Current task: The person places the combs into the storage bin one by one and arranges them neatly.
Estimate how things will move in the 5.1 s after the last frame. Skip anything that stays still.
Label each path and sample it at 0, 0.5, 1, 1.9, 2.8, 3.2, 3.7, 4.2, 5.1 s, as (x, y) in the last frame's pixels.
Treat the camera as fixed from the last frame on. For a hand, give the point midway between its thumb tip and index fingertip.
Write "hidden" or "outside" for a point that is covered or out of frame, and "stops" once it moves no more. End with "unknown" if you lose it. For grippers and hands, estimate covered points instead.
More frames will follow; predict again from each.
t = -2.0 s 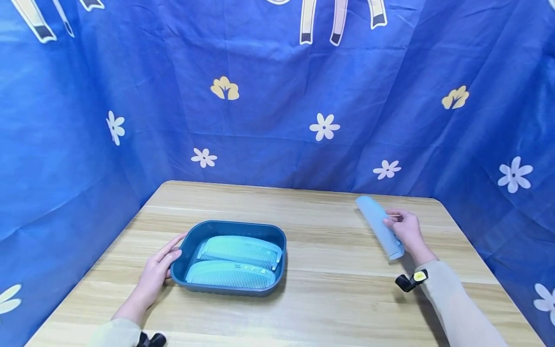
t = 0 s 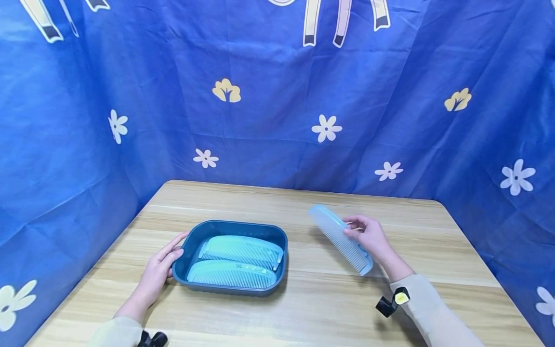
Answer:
light blue plastic comb: (341, 239) (330, 241) (318, 243) (290, 246) (257, 246) (246, 243) (238, 253) (233, 266) (231, 274)
right hand: (330, 226) (320, 227) (307, 229) (279, 232) (246, 233) (234, 230) (224, 241) (221, 252) (225, 252)

